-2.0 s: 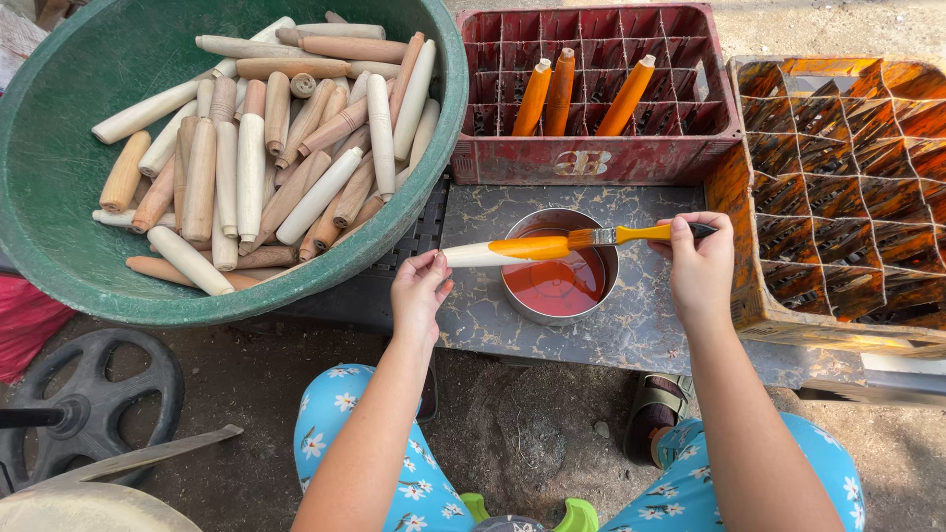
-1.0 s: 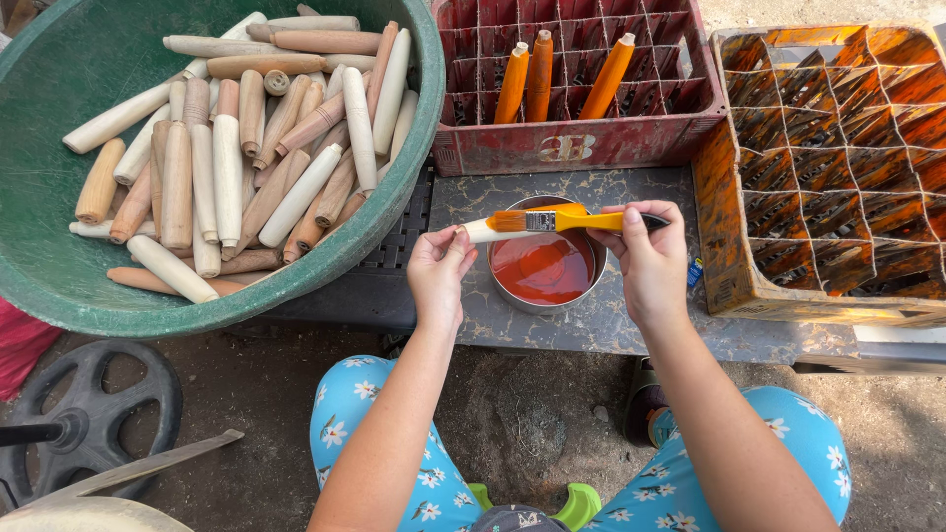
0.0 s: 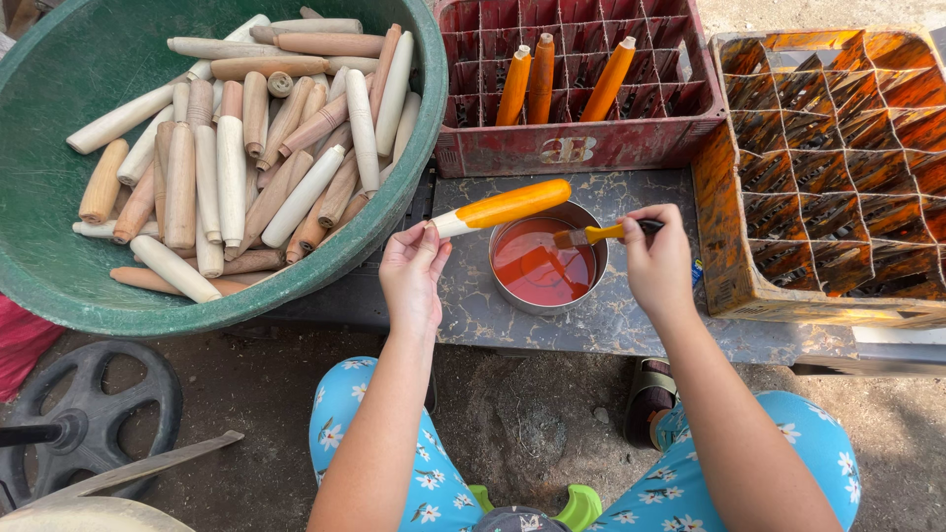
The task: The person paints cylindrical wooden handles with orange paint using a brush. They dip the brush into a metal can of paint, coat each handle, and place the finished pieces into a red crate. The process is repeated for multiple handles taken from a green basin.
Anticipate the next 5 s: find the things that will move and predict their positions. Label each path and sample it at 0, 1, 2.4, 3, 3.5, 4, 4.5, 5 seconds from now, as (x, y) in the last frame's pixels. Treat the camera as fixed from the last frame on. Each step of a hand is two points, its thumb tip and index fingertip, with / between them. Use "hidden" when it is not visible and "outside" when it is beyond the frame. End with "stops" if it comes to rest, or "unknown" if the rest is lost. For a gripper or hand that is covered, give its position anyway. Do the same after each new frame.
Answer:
cylindrical wooden handle: (501, 208) (541, 225) (539, 226) (534, 224) (532, 196) (530, 199) (496, 224) (488, 247)
yellow-handled paintbrush: (603, 233) (611, 218) (614, 214) (605, 215) (604, 211) (617, 209) (633, 221) (612, 231)
left hand: (430, 229)/(428, 227) (493, 228)/(486, 219) (492, 231)/(485, 222) (486, 229)/(478, 218) (463, 218)/(459, 220) (451, 218)/(451, 219) (424, 234)/(420, 234) (429, 257)/(427, 250)
right hand: (626, 221)/(636, 218) (678, 213)/(672, 213) (681, 203)/(681, 200) (671, 202)/(672, 200) (663, 203)/(668, 199) (681, 203)/(683, 201) (681, 208)/(688, 204) (641, 221)/(648, 217)

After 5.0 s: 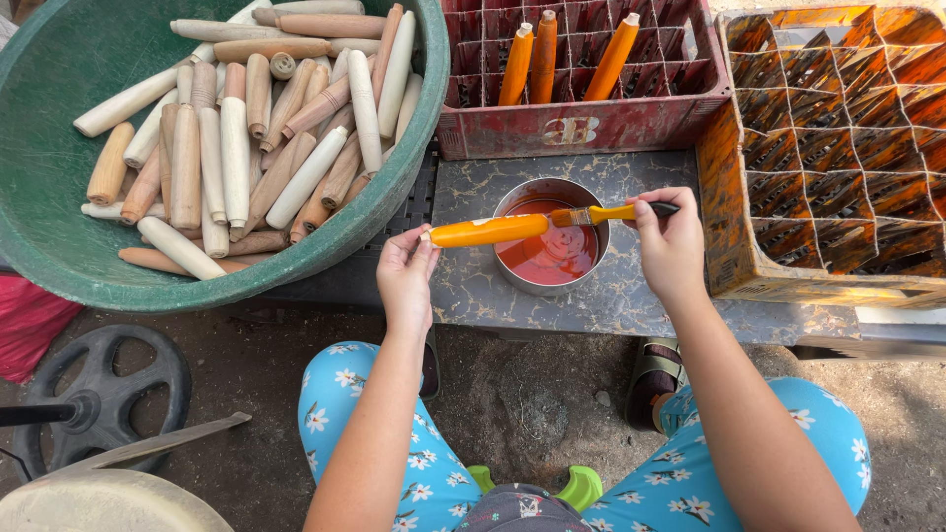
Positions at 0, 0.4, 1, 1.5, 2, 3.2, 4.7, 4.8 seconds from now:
yellow-handled paintbrush: (610, 213) (590, 217) (599, 224) (582, 224) (586, 224) (562, 205) (572, 220) (587, 222)
left hand: (427, 241)/(425, 234) (431, 252)/(429, 238) (433, 217)/(437, 205) (426, 208)/(430, 197) (427, 210)/(429, 200) (439, 212)/(431, 196) (419, 224)/(424, 211) (418, 226)/(425, 213)
right hand: (640, 202)/(647, 198) (642, 205)/(639, 205) (647, 203)/(651, 205) (632, 206)/(634, 208) (607, 211)/(617, 210) (614, 188)/(618, 186) (617, 200)/(622, 199) (627, 198)/(633, 197)

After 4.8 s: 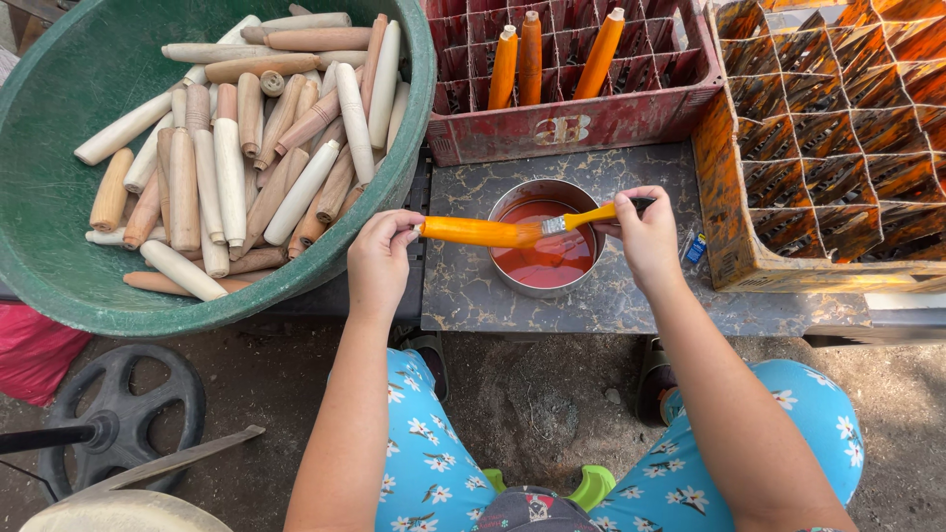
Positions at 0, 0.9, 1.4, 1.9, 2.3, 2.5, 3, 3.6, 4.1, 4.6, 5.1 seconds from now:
yellow-handled paintbrush: (582, 219) (594, 218) (591, 208) (526, 216) (546, 208) (528, 217) (595, 220) (577, 220) (568, 220) (581, 218) (594, 213)
left hand: (411, 230)/(417, 217) (418, 230)/(415, 221) (423, 228)/(424, 218) (435, 226)/(437, 215) (430, 224)/(432, 214) (431, 225)/(432, 214) (419, 223)/(420, 214) (419, 225)/(421, 216) (418, 226)/(421, 217) stops
right hand: (621, 193)/(628, 191) (623, 198)/(629, 197) (626, 191)/(634, 188) (583, 201)/(580, 201) (602, 191)/(603, 189) (581, 200)/(583, 197) (631, 198)/(639, 198) (592, 202)/(605, 200) (589, 204)/(598, 201) (601, 200)/(611, 199) (612, 194)/(624, 192)

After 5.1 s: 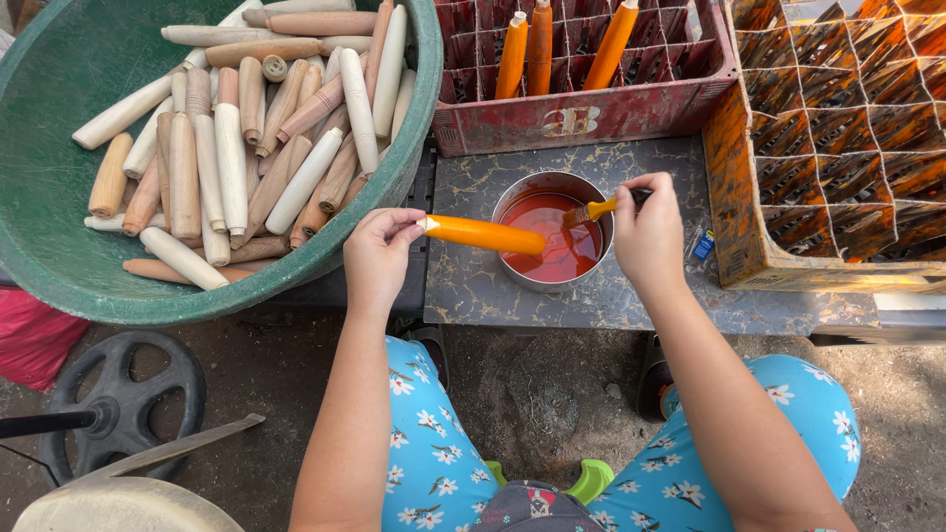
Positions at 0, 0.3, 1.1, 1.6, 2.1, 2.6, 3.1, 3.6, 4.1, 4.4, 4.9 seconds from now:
cylindrical wooden handle: (483, 233) (482, 222) (505, 219) (513, 222) (479, 225) (487, 228) (488, 231) (490, 233) (489, 229) (487, 226) (483, 225)
yellow-handled paintbrush: (602, 208) (583, 211) (568, 198) (572, 198) (563, 201) (522, 212) (543, 205) (551, 195) (529, 204) (560, 202) (558, 210)
left hand: (422, 227)/(421, 214) (433, 219)/(429, 206) (462, 205)/(450, 206) (466, 205)/(453, 208) (421, 219)/(405, 223) (431, 220)/(409, 226) (436, 222)/(416, 225) (433, 225)/(418, 224) (434, 224)/(417, 222) (430, 221)/(411, 218) (425, 221)/(420, 216)
right hand: (621, 189)/(633, 186) (604, 194)/(612, 192) (638, 184)/(632, 183) (637, 184)/(639, 183) (620, 185)/(621, 183) (578, 195)/(579, 191) (596, 185)/(598, 182) (610, 178)/(611, 176) (589, 189)/(589, 184) (606, 178)/(612, 177) (600, 189)/(607, 186)

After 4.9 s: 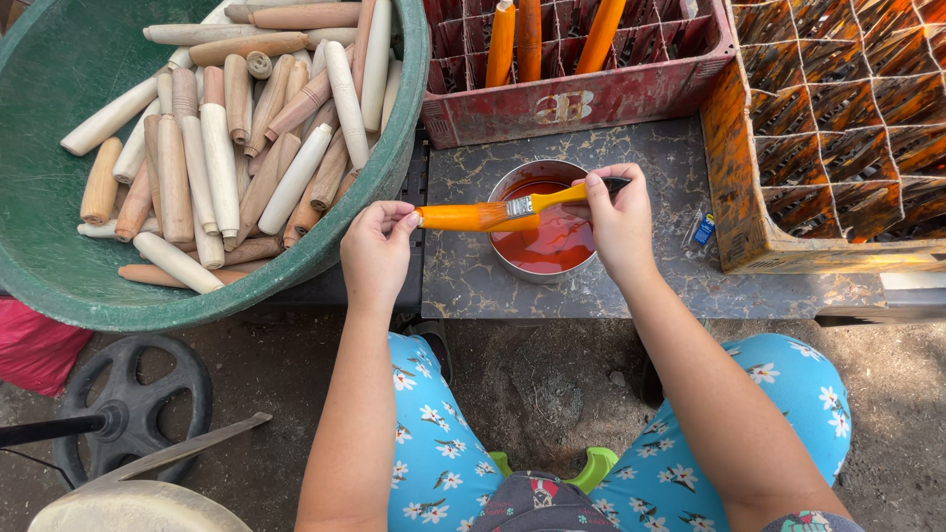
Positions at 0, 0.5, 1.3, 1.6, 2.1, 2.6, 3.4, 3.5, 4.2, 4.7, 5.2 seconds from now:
cylindrical wooden handle: (475, 217) (475, 221) (483, 222) (480, 225) (484, 229) (489, 233) (481, 239) (482, 238) (477, 242) (473, 225) (467, 225)
yellow-handled paintbrush: (551, 199) (602, 195) (605, 194) (606, 193) (573, 206) (578, 194) (558, 212) (589, 200) (611, 204) (599, 200) (553, 206)
left hand: (415, 216)/(411, 211) (412, 228)/(407, 216) (409, 231)/(412, 226) (407, 234)/(408, 224) (417, 239)/(417, 226) (419, 249)/(412, 251) (417, 255)/(415, 253) (417, 254)/(413, 253) (414, 255)/(415, 249) (412, 247)/(412, 235) (406, 238)/(410, 235)
right hand: (594, 177)/(601, 173) (642, 167)/(653, 167) (628, 172)/(636, 170) (637, 167)/(645, 167) (625, 177)/(624, 180) (634, 169)/(638, 169) (606, 182)/(608, 184) (637, 170)/(641, 171) (655, 175)/(663, 176) (633, 180)/(637, 175) (603, 187)/(604, 184)

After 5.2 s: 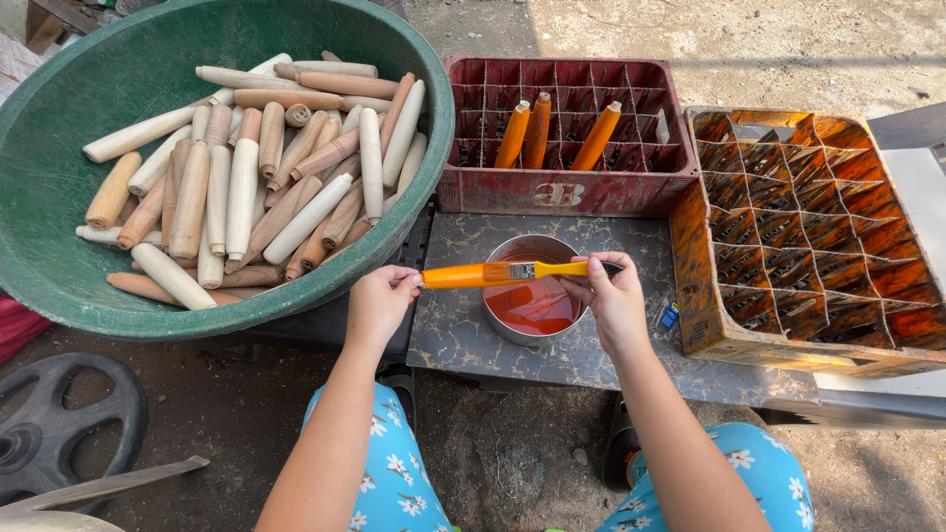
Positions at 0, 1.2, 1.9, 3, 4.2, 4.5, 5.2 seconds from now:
cylindrical wooden handle: (473, 275) (559, 157) (535, 222) (651, 82) (609, 139) stops
yellow-handled paintbrush: (551, 269) (640, 237) (632, 236) (649, 243) (629, 241) (622, 235) (583, 242)
left hand: (417, 278)/(419, 276) (535, 101)/(530, 95) (546, 187)/(561, 174) (681, 11)/outside (645, 80)/(654, 67) (391, 93)/(392, 81) (357, 166)/(356, 143)
right hand: (596, 259)/(595, 257) (689, 221)/(689, 220) (690, 227)/(678, 229) (685, 223)/(686, 222) (657, 223)/(656, 222) (648, 220)/(652, 216) (611, 224)/(613, 220)

